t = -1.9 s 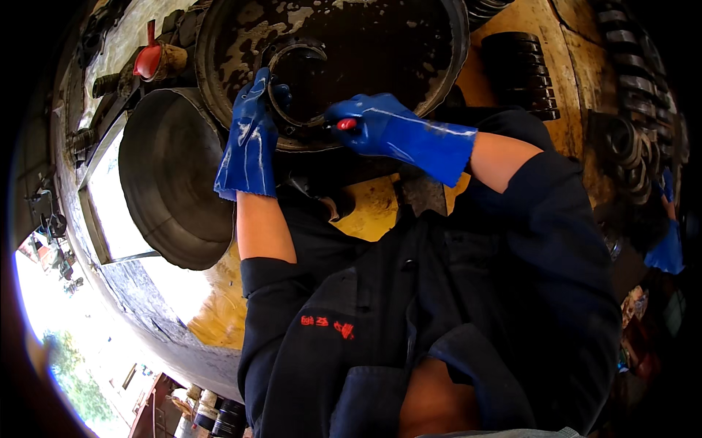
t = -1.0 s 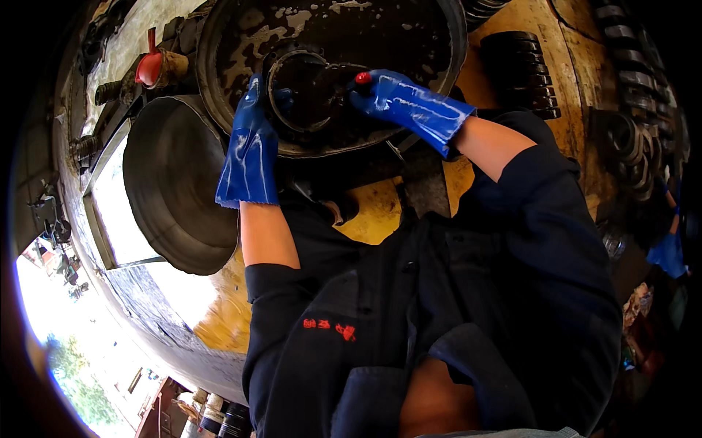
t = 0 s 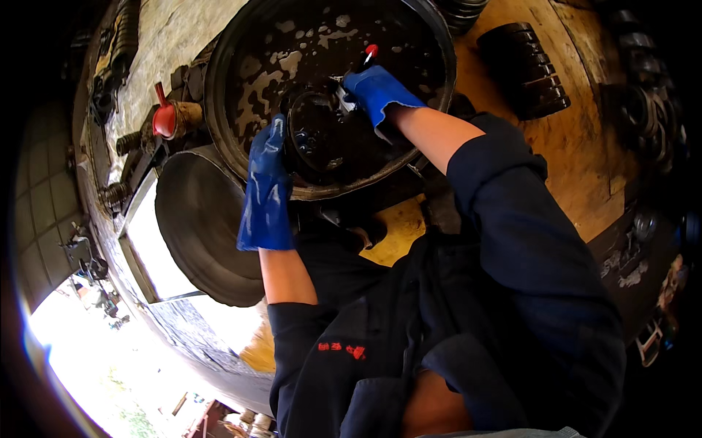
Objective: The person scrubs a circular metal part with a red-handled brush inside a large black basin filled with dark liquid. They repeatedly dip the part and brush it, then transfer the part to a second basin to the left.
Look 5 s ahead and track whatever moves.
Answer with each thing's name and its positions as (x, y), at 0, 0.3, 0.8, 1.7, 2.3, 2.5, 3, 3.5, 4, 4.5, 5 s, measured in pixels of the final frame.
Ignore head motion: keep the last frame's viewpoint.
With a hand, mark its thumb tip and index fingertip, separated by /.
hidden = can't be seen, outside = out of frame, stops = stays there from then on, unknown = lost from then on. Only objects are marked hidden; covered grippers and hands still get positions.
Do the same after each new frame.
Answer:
circular metal bearing ring: (321, 134) (328, 136) (327, 127) (326, 122) (328, 132) (337, 124) (320, 131) (322, 122) (333, 124) (333, 130) (340, 134)
red-handled brush: (352, 79) (354, 87) (363, 58) (352, 61) (359, 73) (374, 60) (332, 79) (373, 67) (411, 65) (483, 67) (483, 67)
left hand: (282, 104)/(300, 103) (298, 93)/(313, 82) (318, 151)/(306, 136) (323, 147)/(304, 129) (308, 88)/(318, 81) (315, 119)/(306, 113) (316, 147)/(296, 122) (326, 138)/(310, 123) (354, 130)/(344, 118) (334, 123)/(326, 111) (339, 129)/(330, 116)
right hand: (357, 79)/(357, 86) (357, 100)/(358, 103) (345, 66)/(356, 81) (347, 63)/(345, 74) (357, 89)/(356, 86) (356, 65)/(354, 71) (314, 81)/(317, 89) (367, 45)/(378, 52) (340, 107)/(315, 98) (358, 118)/(320, 110) (369, 120)/(340, 120)

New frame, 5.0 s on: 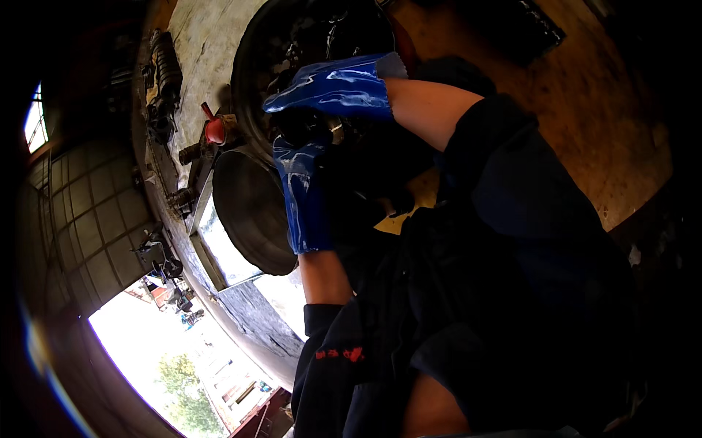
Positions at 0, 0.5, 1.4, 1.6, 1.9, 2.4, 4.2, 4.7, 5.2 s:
circular metal bearing ring: (301, 120) (333, 107) (337, 113) (330, 116) (321, 119) (318, 119) (322, 120) (316, 125) (324, 118)
left hand: (312, 117)/(308, 110) (341, 97)/(325, 92) (359, 106)/(327, 101) (333, 125)/(320, 111) (312, 131)/(303, 128) (330, 137)/(321, 130) (331, 134)/(330, 127) stops
right hand: (289, 105)/(283, 111) (300, 104)/(298, 100) (308, 93)/(316, 91) (305, 92)/(317, 95) (305, 94)/(312, 95) (305, 97)/(309, 92) (304, 95)/(311, 87) (299, 101)/(312, 94) (306, 93)/(315, 84)

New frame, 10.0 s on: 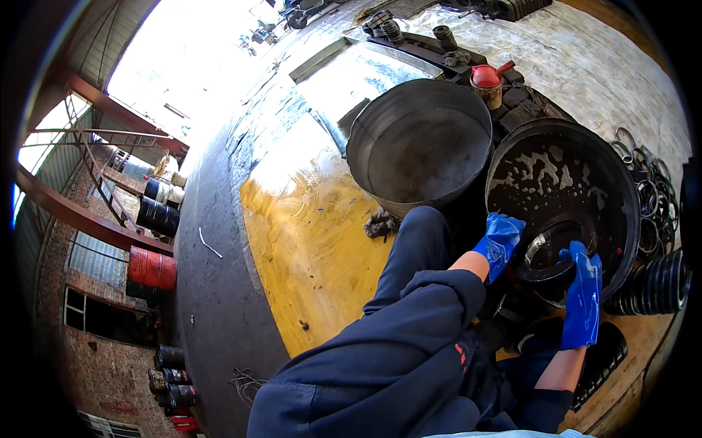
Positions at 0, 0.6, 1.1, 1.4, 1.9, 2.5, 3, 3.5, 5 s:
right hand: (578, 247)/(577, 240) (579, 247)/(578, 240) (579, 246)/(577, 241) (579, 245)/(577, 240) (579, 247)/(578, 241) (579, 247)/(578, 241) (578, 246)/(577, 240) (579, 246)/(578, 241) (569, 233)/(564, 229)

